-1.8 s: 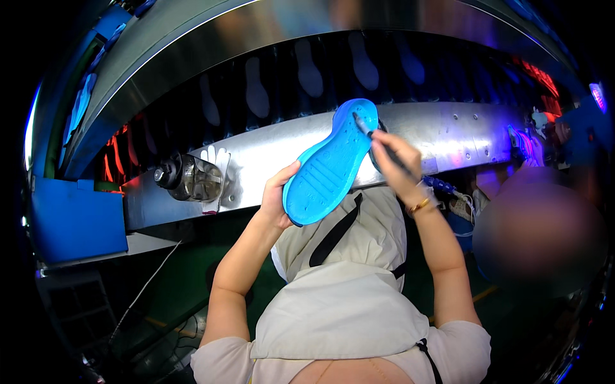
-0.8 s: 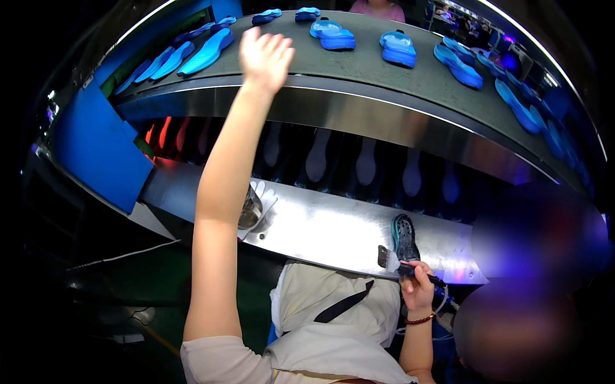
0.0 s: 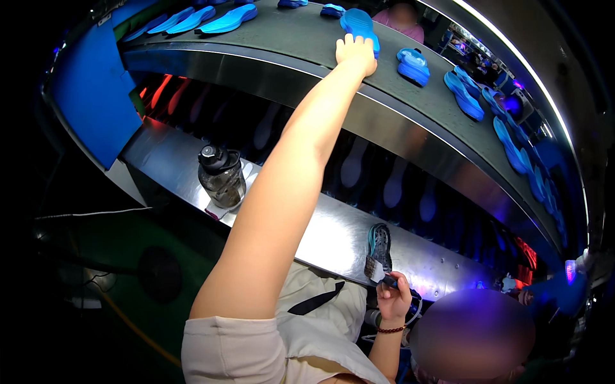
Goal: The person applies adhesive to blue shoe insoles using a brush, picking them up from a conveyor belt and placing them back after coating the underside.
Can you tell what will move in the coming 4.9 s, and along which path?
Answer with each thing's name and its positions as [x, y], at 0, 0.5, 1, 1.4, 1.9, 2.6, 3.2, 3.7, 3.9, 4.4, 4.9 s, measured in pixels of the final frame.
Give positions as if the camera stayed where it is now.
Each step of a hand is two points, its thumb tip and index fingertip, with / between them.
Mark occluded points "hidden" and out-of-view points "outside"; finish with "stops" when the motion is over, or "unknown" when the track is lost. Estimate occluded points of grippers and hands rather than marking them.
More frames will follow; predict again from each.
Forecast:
black-handled glue brush: [390, 280] [395, 278] [397, 280] [385, 250] [352, 282] [384, 270] [376, 286] [386, 287] [379, 278] [373, 305] [393, 300]
blue shoe sole: [360, 31] [372, 85] [329, 231] [345, 260] [329, 234] [345, 244] [336, 213] [341, 208] [366, 204] [379, 260] [356, 267]
left hand: [373, 62]/[364, 43] [360, 92]/[350, 83] [324, 224]/[346, 226] [325, 225]/[367, 250] [311, 211]/[345, 226] [323, 211]/[363, 229] [305, 187]/[364, 204] [314, 176]/[371, 194] [329, 205]/[368, 214] [361, 244]/[370, 252] [354, 249]/[355, 260]
right hand: [402, 280]/[394, 273] [405, 278]/[398, 271] [398, 283]/[399, 271] [387, 251]/[385, 241] [344, 276]/[346, 267] [374, 274]/[373, 263] [368, 291]/[370, 280] [380, 297]/[379, 284] [378, 285]/[377, 272] [363, 313]/[361, 301] [381, 309]/[377, 299]

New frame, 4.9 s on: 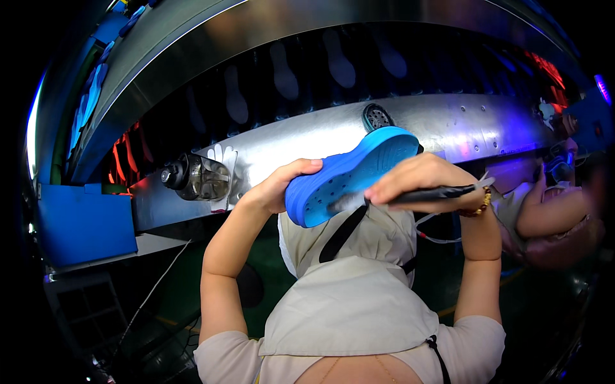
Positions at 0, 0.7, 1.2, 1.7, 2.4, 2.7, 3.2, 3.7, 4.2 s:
black-handled glue brush: [404, 197] [406, 179] [382, 162] [374, 193] [380, 186] [373, 207] [377, 198] [388, 208] [413, 189]
blue shoe sole: [351, 175] [331, 164] [332, 167] [314, 156] [298, 112] [315, 111] [321, 102] [371, 157] [355, 181]
left hand: [321, 164]/[344, 169] [272, 148]/[303, 154] [283, 132]/[340, 126] [252, 130]/[316, 109] [238, 129]/[302, 100] [275, 138]/[316, 117] [272, 129]/[313, 112] [331, 137]/[360, 145] [336, 159]/[351, 169]
right hand: [395, 215]/[381, 207] [400, 192]/[391, 179] [367, 170]/[361, 160] [365, 200]/[358, 189] [384, 192]/[372, 177] [370, 212]/[361, 197] [372, 206]/[360, 194] [383, 222]/[367, 214] [405, 208]/[390, 201]

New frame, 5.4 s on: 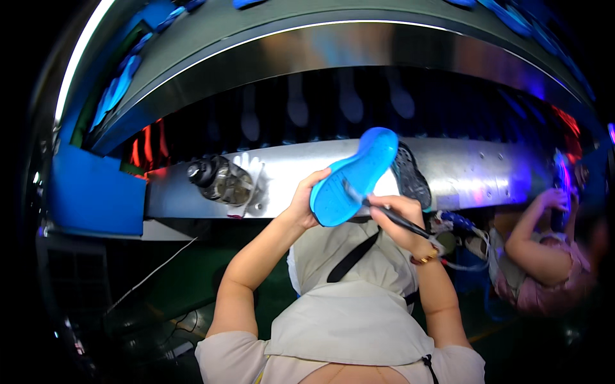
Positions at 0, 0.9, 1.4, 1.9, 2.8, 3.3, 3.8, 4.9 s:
black-handled glue brush: [386, 212] [416, 214] [415, 214] [424, 213] [414, 195] [415, 170] [400, 240] [412, 206]
blue shoe sole: [355, 178] outside hidden hidden hidden hidden hidden hidden
blue shoe sole: [248, 2] [248, 2] outside [263, 83] [376, 206] [380, 203] [353, 191] [360, 185]
left hand: [331, 170]/[356, 175] outside [293, 8]/outside [260, 143]/[296, 111] [338, 178]/[390, 177] [342, 179]/[392, 182] [314, 170]/[363, 171] [317, 164]/[380, 157]
right hand: [380, 212]/[379, 202] [424, 211]/[415, 206] [422, 210]/[413, 205] [435, 211]/[425, 204] [416, 198]/[411, 185] [404, 169]/[401, 159] [388, 242]/[383, 231] [408, 219]/[402, 208]

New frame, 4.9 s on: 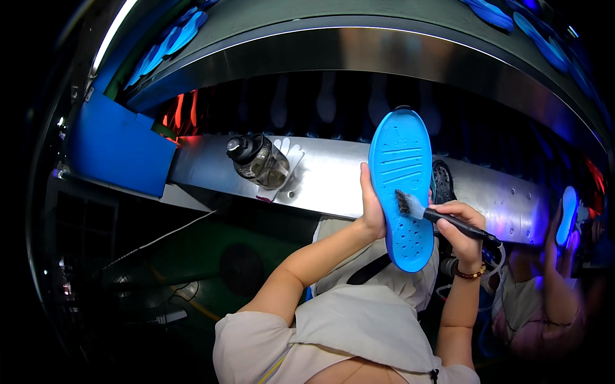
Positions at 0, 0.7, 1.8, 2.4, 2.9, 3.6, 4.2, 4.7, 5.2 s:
black-handled glue brush: [444, 220] [434, 226] [440, 248] [438, 246] [434, 261] [450, 259] [456, 254] [444, 227] [427, 273]
blue shoe sole: [402, 189] [398, 184] [386, 172] [385, 163] [434, 174] [425, 220] [412, 210] [396, 194] [390, 198]
left hand: [358, 162]/[420, 167] [353, 160]/[417, 164] [336, 148]/[402, 149] [329, 138]/[397, 135] [382, 178]/[415, 174] [400, 195]/[409, 213] [377, 181]/[389, 192] [366, 160]/[407, 169] [354, 157]/[404, 167]
right hand: [437, 233]/[433, 220] [429, 235]/[428, 218] [429, 255]/[427, 239] [429, 248]/[426, 237] [427, 269]/[424, 252] [438, 266]/[432, 255] [448, 257]/[444, 246] [436, 233]/[433, 219] [415, 269]/[412, 259]

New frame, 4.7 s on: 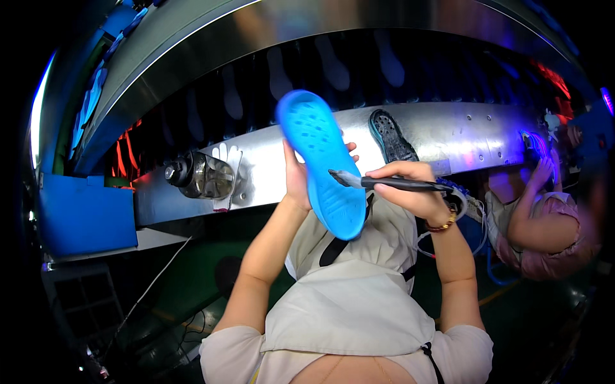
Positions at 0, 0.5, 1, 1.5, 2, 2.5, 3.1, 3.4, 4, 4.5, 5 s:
black-handled glue brush: [387, 182] [384, 238] [386, 206] [396, 224] [379, 221] [384, 215] [396, 234] [411, 232] [425, 194] [437, 137] [433, 172]
blue shoe sole: [325, 165] [318, 173] [310, 162] [299, 147] [338, 118] [343, 111] [379, 183] [374, 193] [364, 180] [362, 164] [312, 153]
left hand: [285, 142]/[333, 134] [271, 144]/[327, 134] [252, 138]/[315, 117] [232, 127]/[304, 100] [288, 147]/[326, 129] [280, 137]/[322, 122] [345, 160]/[365, 167] [349, 174]/[361, 181] [343, 170]/[363, 175] [329, 158]/[362, 157] [252, 173]/[290, 157]
right hand: [381, 192]/[373, 178] [369, 238]/[361, 229] [375, 223]/[367, 209] [389, 233]/[379, 220] [377, 222]/[371, 205] [381, 220]/[372, 207] [390, 241]/[377, 234] [404, 233]/[391, 227] [420, 204]/[413, 193] [429, 135]/[420, 128] [450, 174]/[435, 165]

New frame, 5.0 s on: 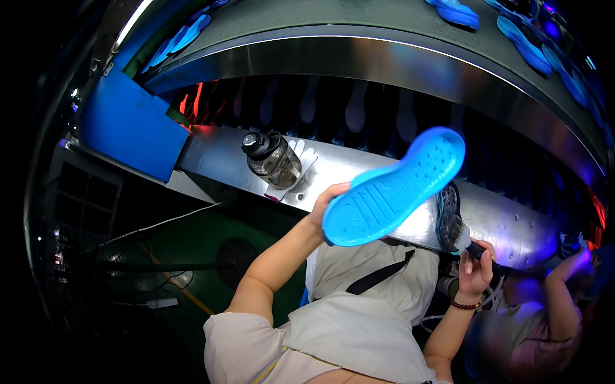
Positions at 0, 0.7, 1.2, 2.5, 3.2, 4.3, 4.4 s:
black-handled glue brush: [474, 249] [466, 250] [465, 254] [485, 242] [459, 226] [449, 248] [457, 231]
blue shoe sole: [394, 190] [335, 31] outside outside hidden hidden hidden
blue shoe sole: hidden outside outside [440, 58] [420, 223] [414, 216] [419, 216]
left hand: [342, 181]/[376, 184] [356, 5]/outside [387, 10]/outside [383, 86]/[393, 76] [389, 189]/[436, 214] [382, 180]/[427, 195] [385, 179]/[432, 198]
right hand: [486, 255]/[478, 244] [479, 252]/[471, 245] [475, 254]/[469, 248] [482, 245]/[484, 231] [457, 225]/[455, 214] [439, 246]/[437, 234] [443, 239]/[441, 226]

